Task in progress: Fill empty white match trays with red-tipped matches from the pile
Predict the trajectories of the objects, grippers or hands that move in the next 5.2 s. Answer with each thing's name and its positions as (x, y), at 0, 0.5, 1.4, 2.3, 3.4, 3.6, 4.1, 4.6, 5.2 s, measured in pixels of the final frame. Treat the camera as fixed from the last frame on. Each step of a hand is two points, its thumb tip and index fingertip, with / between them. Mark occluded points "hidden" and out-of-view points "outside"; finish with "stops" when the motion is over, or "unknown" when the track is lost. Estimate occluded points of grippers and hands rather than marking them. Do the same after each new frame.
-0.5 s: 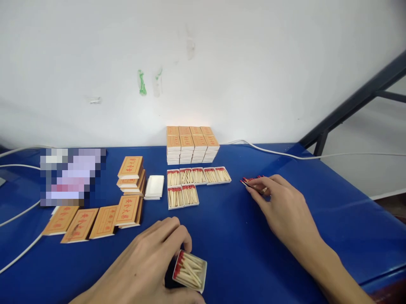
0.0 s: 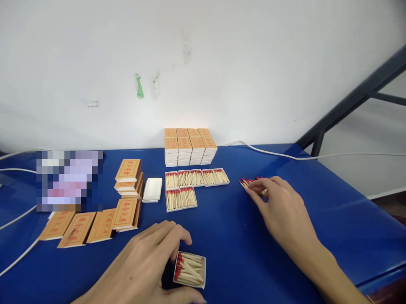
white match tray with red-tipped matches: (190, 269) (190, 269) (192, 261) (201, 247) (202, 248) (202, 248) (202, 246) (206, 244) (207, 248)
left hand: (200, 293)/(187, 251) (196, 295)/(188, 247) (189, 267)/(183, 258) (178, 243)/(193, 210) (188, 268)/(200, 266) (191, 274)/(209, 275) (188, 262)/(205, 259) (188, 264)/(200, 253) (184, 252)/(196, 241)
right hand: (248, 183)/(249, 190) (247, 190)/(247, 196) (202, 250)/(200, 263) (213, 275)/(194, 221) (210, 267)/(200, 237) (209, 266)/(201, 239) (207, 266)/(201, 240) (212, 260)/(203, 231) (214, 265)/(202, 228)

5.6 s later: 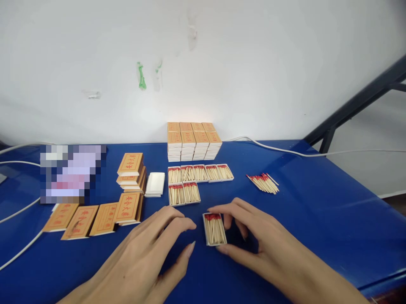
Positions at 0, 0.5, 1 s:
white match tray with red-tipped matches: (214, 229) (209, 197) (206, 192)
left hand: (186, 241)/(197, 229) (176, 225)/(180, 223) (174, 224)/(178, 224)
right hand: (218, 243)/(208, 212) (218, 207)/(208, 183) (215, 201)/(207, 180)

